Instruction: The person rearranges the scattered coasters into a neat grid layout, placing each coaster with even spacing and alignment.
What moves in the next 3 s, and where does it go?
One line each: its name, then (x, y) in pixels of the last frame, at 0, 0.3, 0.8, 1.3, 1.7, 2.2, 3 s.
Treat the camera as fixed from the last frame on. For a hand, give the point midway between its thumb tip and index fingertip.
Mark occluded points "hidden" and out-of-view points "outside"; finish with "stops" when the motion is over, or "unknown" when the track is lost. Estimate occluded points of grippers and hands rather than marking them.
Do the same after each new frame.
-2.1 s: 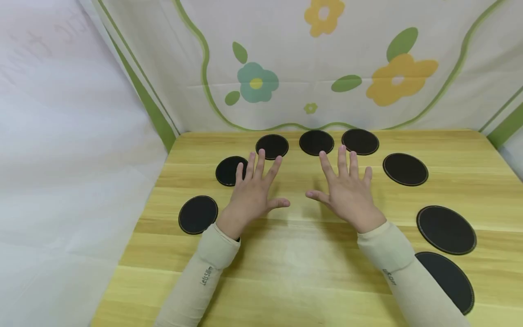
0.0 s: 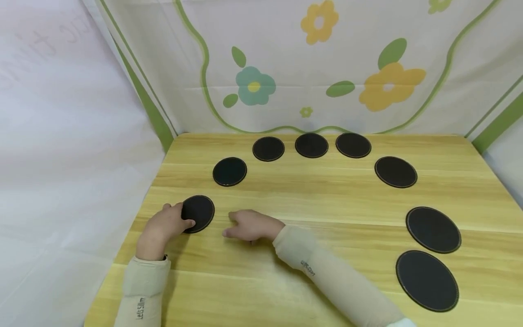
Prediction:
round black coaster: (197, 213) (201, 214) (202, 213) (201, 211) (210, 203) (224, 195) (252, 180)
left hand: (186, 216) (189, 223) (189, 213) (185, 208) (192, 200) (207, 191) (239, 174)
right hand: (224, 227) (214, 221) (215, 217) (217, 216) (223, 204) (240, 190) (268, 176)

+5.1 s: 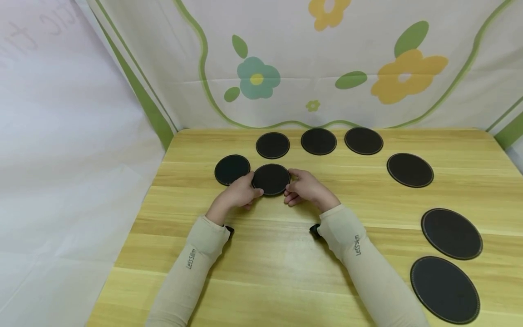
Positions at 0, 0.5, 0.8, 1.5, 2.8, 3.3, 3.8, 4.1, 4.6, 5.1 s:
round greenish-black coaster: (232, 170) (232, 170) (232, 170) (232, 169) (223, 198) (246, 183) (286, 170) (305, 174) (317, 173) (313, 177)
left hand: (258, 181) (258, 181) (258, 181) (241, 176) (213, 189) (238, 176) (271, 166) (291, 168) (303, 171) (299, 174)
right hand: (288, 178) (288, 177) (288, 178) (285, 176) (240, 201) (266, 180) (305, 159) (324, 164) (335, 167) (330, 171)

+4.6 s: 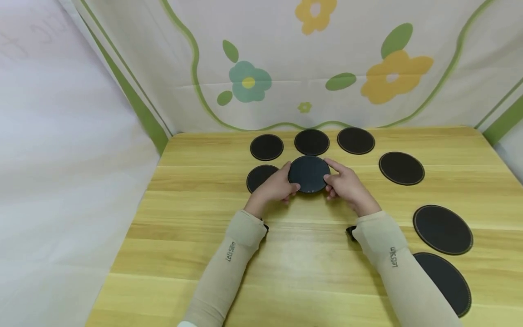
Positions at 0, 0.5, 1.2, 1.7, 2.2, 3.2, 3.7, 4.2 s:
round black coaster: (444, 282) (444, 282) (444, 282) (444, 282) (444, 282) (444, 282) (444, 282) (427, 279)
left hand: (295, 172) (292, 175) (291, 175) (292, 173) (292, 173) (330, 203) (399, 248) (418, 261)
right hand: (326, 167) (322, 171) (320, 176) (319, 175) (320, 176) (391, 191) unknown

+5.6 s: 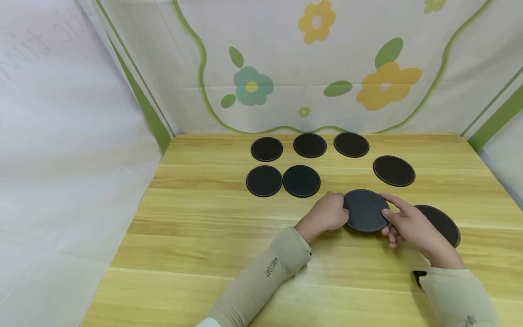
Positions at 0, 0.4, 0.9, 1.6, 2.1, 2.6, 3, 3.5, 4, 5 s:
round black coaster: (365, 211) (350, 196) (349, 185) (346, 177) stops
left hand: (346, 208) (332, 197) (333, 183) (330, 177) (330, 176) (329, 176) (330, 178) (330, 178) (332, 178) (335, 179)
right hand: (384, 201) (365, 186) (364, 177) (359, 173) (359, 174) (358, 175) (358, 177) (357, 177) (357, 177) (363, 173)

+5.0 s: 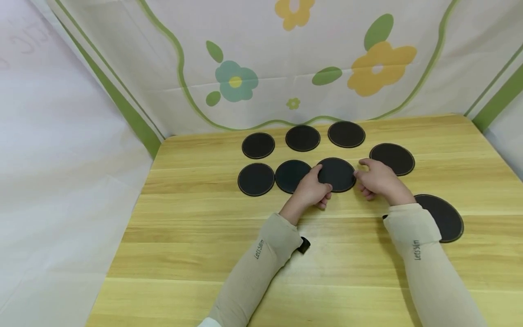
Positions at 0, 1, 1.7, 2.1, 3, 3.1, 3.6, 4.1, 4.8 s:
round black coaster: (392, 159) (392, 159) (393, 160) (393, 159) (394, 155) (394, 154) (388, 161) (384, 168) (384, 170)
left hand: (329, 174) (331, 176) (393, 163) (385, 163) (379, 152) (378, 149) (373, 159) (370, 167) (360, 169)
right hand: (358, 166) (378, 167) unknown

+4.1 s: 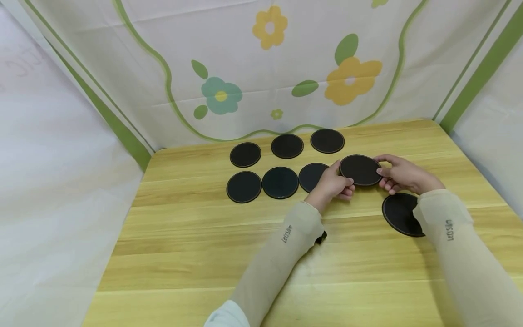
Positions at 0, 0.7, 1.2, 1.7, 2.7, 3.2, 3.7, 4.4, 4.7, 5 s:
round black coaster: (404, 214) (404, 214) (404, 214) (404, 214) (402, 214) (401, 214) (377, 204) (339, 201) (323, 202) (310, 202)
left hand: (348, 170) (339, 172) (334, 171) (337, 172) (387, 201) (382, 202) (364, 195) (328, 194) (315, 196) (302, 197)

